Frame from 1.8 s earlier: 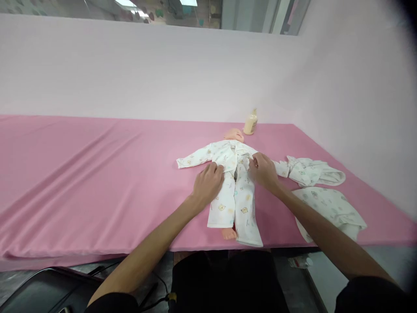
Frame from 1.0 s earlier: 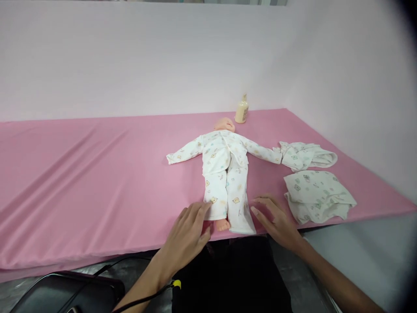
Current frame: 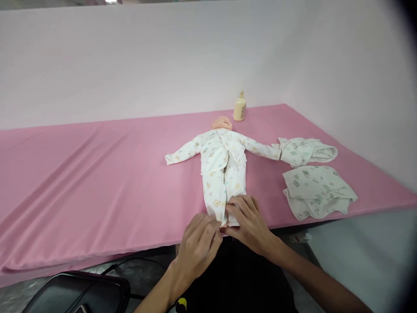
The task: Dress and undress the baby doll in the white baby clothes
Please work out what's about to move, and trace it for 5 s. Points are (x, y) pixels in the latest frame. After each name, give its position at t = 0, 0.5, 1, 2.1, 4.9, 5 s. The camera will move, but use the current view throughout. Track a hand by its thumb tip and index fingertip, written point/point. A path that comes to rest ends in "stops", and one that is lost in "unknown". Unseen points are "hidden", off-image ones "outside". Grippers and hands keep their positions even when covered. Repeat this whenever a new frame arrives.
left hand: (215, 227)/(223, 226) (216, 231)/(219, 219) (216, 229)/(218, 221) (220, 167)/(216, 162) (216, 135)/(219, 135) (216, 134)/(220, 134)
right hand: (225, 221)/(225, 214) (243, 230)/(242, 211) (248, 228)/(251, 231) (238, 157)/(237, 158) (220, 129)/(223, 130) (221, 128)/(224, 130)

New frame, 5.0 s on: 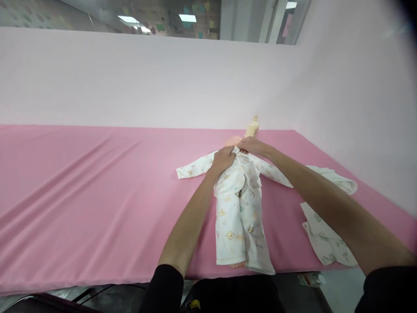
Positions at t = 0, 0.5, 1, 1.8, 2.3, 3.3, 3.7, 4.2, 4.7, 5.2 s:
white patterned baby shirt: (238, 165) (238, 166) (238, 164) (237, 168) (237, 170) (239, 170) (240, 171) (240, 172) (237, 173) (242, 176)
left hand: (232, 154)/(237, 153) (232, 152)/(235, 155) (230, 151)/(232, 153) (228, 154)/(228, 156) (232, 155)/(233, 156) (235, 157)/(236, 162) (238, 157)/(240, 160) (235, 157)/(232, 159) (234, 157)/(235, 160) (240, 167)/(240, 169)
right hand: (238, 148)/(241, 150) (240, 152)/(239, 154) (246, 148)/(249, 150) (242, 156)/(239, 156) (245, 155)/(244, 159) (244, 156)/(243, 159) (247, 155)/(244, 159) (243, 161)/(249, 160) (246, 168)/(244, 168) unknown

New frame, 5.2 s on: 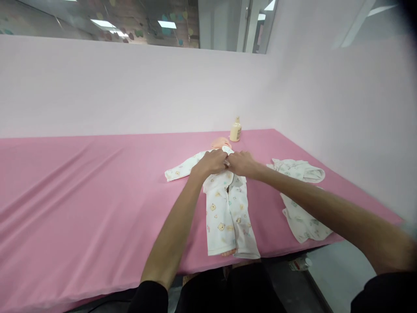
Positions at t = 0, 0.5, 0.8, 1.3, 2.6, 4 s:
white patterned baby shirt: (225, 174) (227, 171) (227, 172) (226, 160) (196, 174) (193, 177)
left hand: (223, 166)/(223, 167) (224, 165)/(224, 169) (224, 166)/(224, 170) (202, 158)/(200, 159) (189, 156)/(188, 156) (185, 166)/(182, 167)

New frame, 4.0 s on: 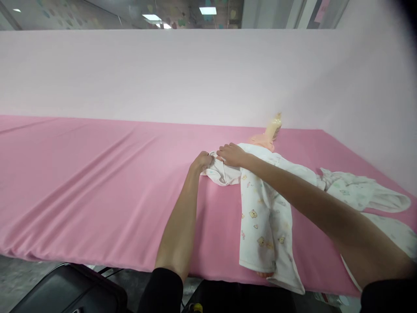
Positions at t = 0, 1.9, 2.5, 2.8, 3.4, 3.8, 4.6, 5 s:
white patterned baby shirt: (222, 173) (288, 172) (301, 171) (296, 175) (297, 177) (299, 172) (292, 178) (291, 177)
baby doll: (264, 178) (261, 174) (261, 174) (261, 174) (257, 173) stops
left hand: (215, 160)/(213, 160) (210, 159)/(209, 152) (277, 164)/(279, 167) (276, 164)/(278, 168) (275, 164)/(278, 160) (275, 164)/(279, 159) (289, 174)/(288, 168) (288, 171)/(287, 166)
right hand: (223, 159)/(219, 156) (303, 172)/(308, 179) (332, 179)/(327, 177) (315, 172)/(315, 181) (314, 179)/(325, 190) (363, 169)/(358, 172) (298, 176)/(302, 174) (309, 179)/(306, 172)

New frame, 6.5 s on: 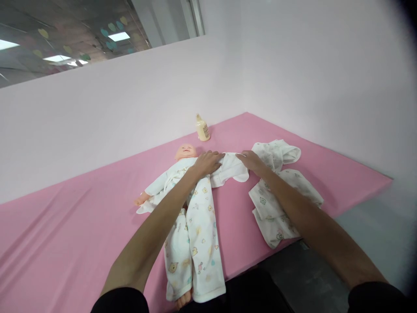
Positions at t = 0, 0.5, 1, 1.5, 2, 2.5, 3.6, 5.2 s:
white patterned baby shirt: (230, 168) (230, 167) (232, 165) (230, 171) (231, 170) (233, 170) (222, 177) (233, 174)
white patterned baby pants: (192, 238) (192, 238) (192, 238) (192, 238) (192, 238) (192, 238) (192, 238) (182, 240)
right hand: (236, 155)/(243, 161) (244, 153)/(248, 155) (262, 148)/(257, 149) (228, 153)/(232, 156) (230, 154)/(233, 160) (238, 151)/(241, 159) (228, 164)/(229, 169) (202, 179)/(203, 173)

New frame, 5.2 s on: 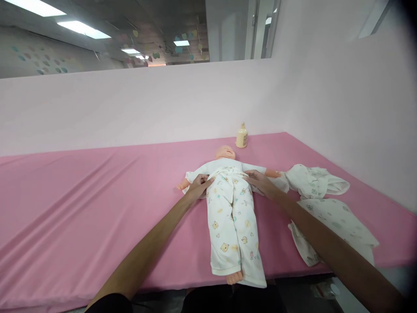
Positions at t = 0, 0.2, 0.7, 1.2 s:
right hand: (244, 178)/(243, 174) (242, 185)/(243, 175) (241, 184)/(244, 178) (242, 186)/(247, 186)

